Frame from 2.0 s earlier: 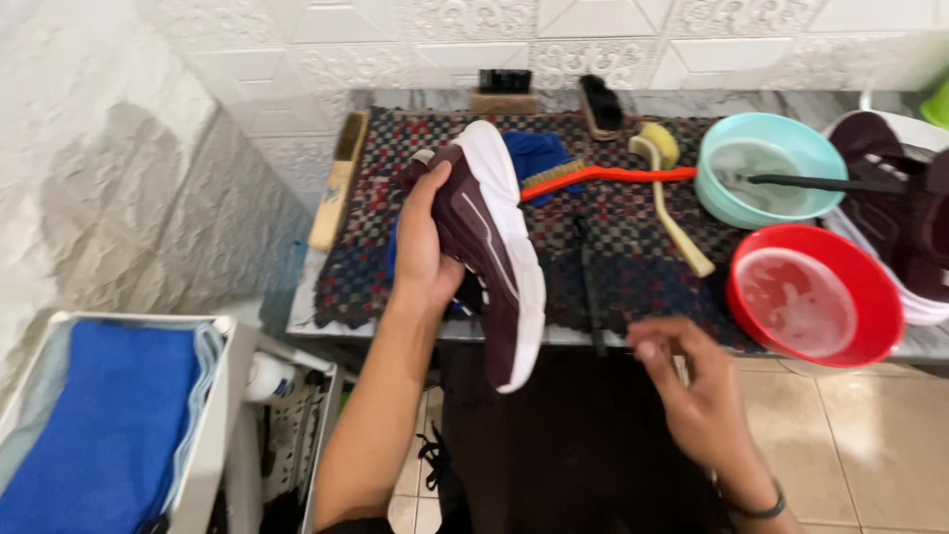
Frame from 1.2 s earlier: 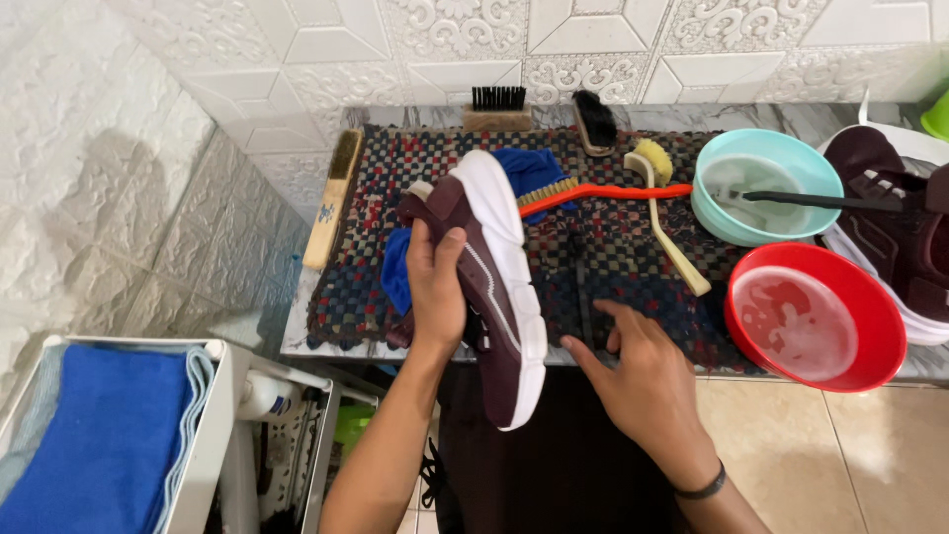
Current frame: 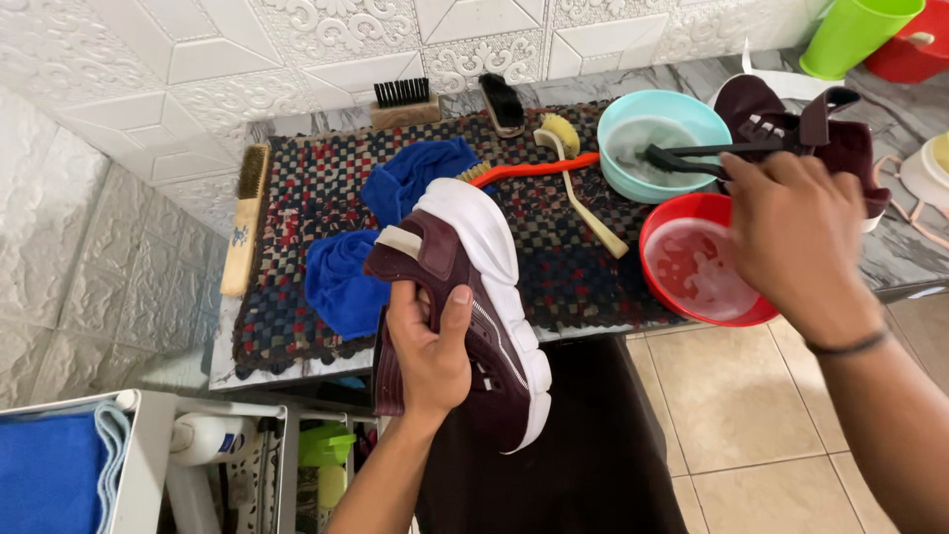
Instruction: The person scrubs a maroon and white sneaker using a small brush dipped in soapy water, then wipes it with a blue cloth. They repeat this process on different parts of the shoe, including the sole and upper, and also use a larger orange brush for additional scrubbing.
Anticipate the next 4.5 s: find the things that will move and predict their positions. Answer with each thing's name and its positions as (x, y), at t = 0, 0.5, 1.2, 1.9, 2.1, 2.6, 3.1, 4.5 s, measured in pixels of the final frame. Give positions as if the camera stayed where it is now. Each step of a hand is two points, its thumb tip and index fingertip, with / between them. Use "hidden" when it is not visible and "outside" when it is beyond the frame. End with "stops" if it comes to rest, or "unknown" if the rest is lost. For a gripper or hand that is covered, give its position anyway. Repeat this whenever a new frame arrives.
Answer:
maroon and white sneaker: (474, 309) (483, 307) (477, 310) (467, 312) (456, 314) (448, 319) (464, 305) (501, 297)
small black toothbrush-style brush: (709, 169) (739, 276) (585, 285) (535, 292) (561, 276) (541, 294) (729, 258) (588, 255)
left hand: (462, 298)/(450, 267) (482, 300)/(460, 272) (483, 302)/(456, 273) (455, 304)/(432, 275) (439, 303)/(410, 261) (421, 304)/(393, 258) (468, 273)/(445, 235) (518, 243)/(517, 231)
right hand: (742, 206)/(729, 170) (789, 308)/(767, 275) (603, 304)/(579, 284) (578, 309)/(550, 291) (591, 305)/(561, 285) (585, 319)/(553, 296) (764, 289)/(742, 255) (595, 267)/(573, 264)

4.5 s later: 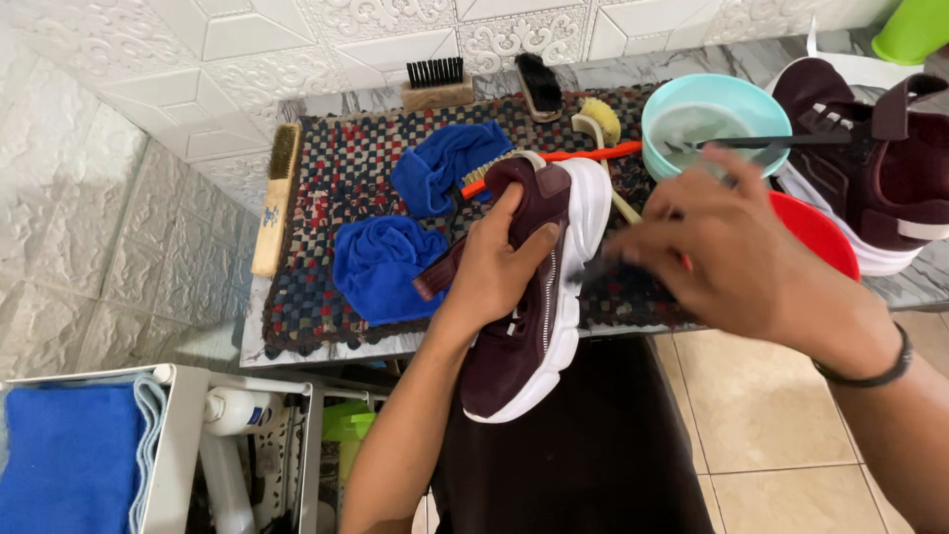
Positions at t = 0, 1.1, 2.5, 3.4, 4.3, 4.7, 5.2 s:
maroon and white sneaker: (531, 289) (474, 312) (496, 298) (507, 292) (507, 294) (509, 291) (514, 289)
small black toothbrush-style brush: (630, 252) (673, 265) (774, 266) (711, 264) (782, 274) (699, 318) (716, 298)
left hand: (553, 234)/(551, 221) (458, 295)/(418, 246) (489, 265)/(471, 237) (512, 267)/(489, 234) (511, 263)/(488, 225) (516, 254)/(495, 220) (522, 258)/(501, 225)
right hand: (634, 264)/(610, 259) (613, 286)/(579, 277) (808, 275)/(776, 247) (648, 297)/(623, 298) (824, 282)/(785, 252) (631, 355)/(631, 349) (639, 343)/(637, 342)

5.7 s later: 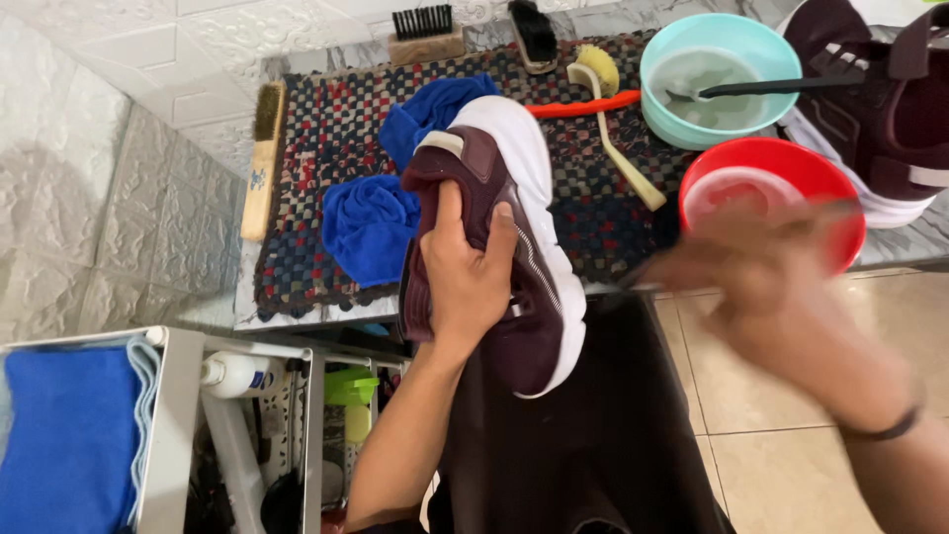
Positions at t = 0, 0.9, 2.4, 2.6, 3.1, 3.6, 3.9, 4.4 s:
maroon and white sneaker: (501, 245) (493, 245) (250, 302) (232, 297) (219, 285) (282, 292) (302, 290) (270, 319)
small black toothbrush-style brush: (704, 255) (663, 298) (514, 217) (514, 217) (514, 217) (514, 217) (514, 217) (539, 202)
crumpled blue cloth: (369, 228) (369, 228) (293, 247) (299, 269) (312, 280) (312, 274) (295, 254) (327, 245)
left hand: (501, 213)/(480, 190) (487, 211)/(466, 181) (238, 295)/(197, 275) (222, 290)/(189, 272) (220, 289)/(199, 281) (283, 284)/(246, 262) (302, 287)/(267, 264) (246, 333)/(197, 303)
right hand: (679, 286)/(659, 285) (637, 322)/(621, 317) (336, 274)/(327, 262) (336, 328)/(322, 316) (344, 317)/(325, 316) (338, 285)/(321, 278) (310, 247)/(292, 236) (322, 138)/(312, 117)

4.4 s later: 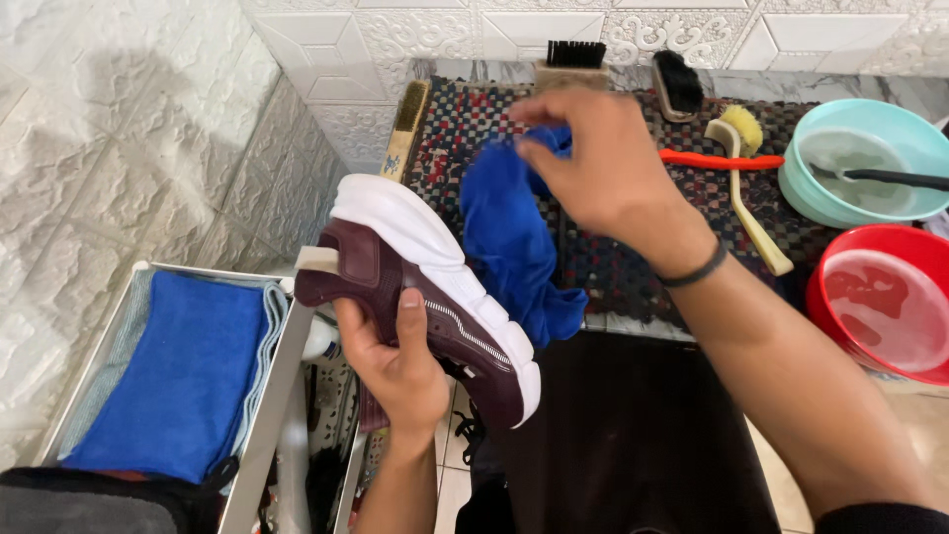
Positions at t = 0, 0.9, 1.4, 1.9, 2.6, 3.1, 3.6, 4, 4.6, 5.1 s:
maroon and white sneaker: (427, 294) (539, 274) (577, 250) (598, 243) (611, 247) (615, 245) stops
small black toothbrush-style brush: (701, 241) (754, 223) (903, 196) (906, 291) (911, 304) (836, 272) (856, 290) (867, 290) (912, 313) (919, 307)
crumpled blue cloth: (513, 237) (525, 241) stops
left hand: (410, 302)/(364, 264) (564, 280)/(491, 209) (606, 257)/(536, 183) (618, 237)/(584, 165) (644, 244)/(608, 164) (649, 247)/(613, 164) (656, 249)/(621, 168) (652, 244)/(618, 167) (658, 246)/(619, 171) (661, 243)/(622, 172)
right hand: (523, 140)/(516, 120) (774, 260)/(740, 228) (938, 227)/(905, 195) outside/(925, 282) outside/(905, 304) (733, 314)/(735, 318) (743, 327)/(750, 332) (851, 290)/(851, 293) (937, 327)/(915, 308) (944, 324)/(923, 309)

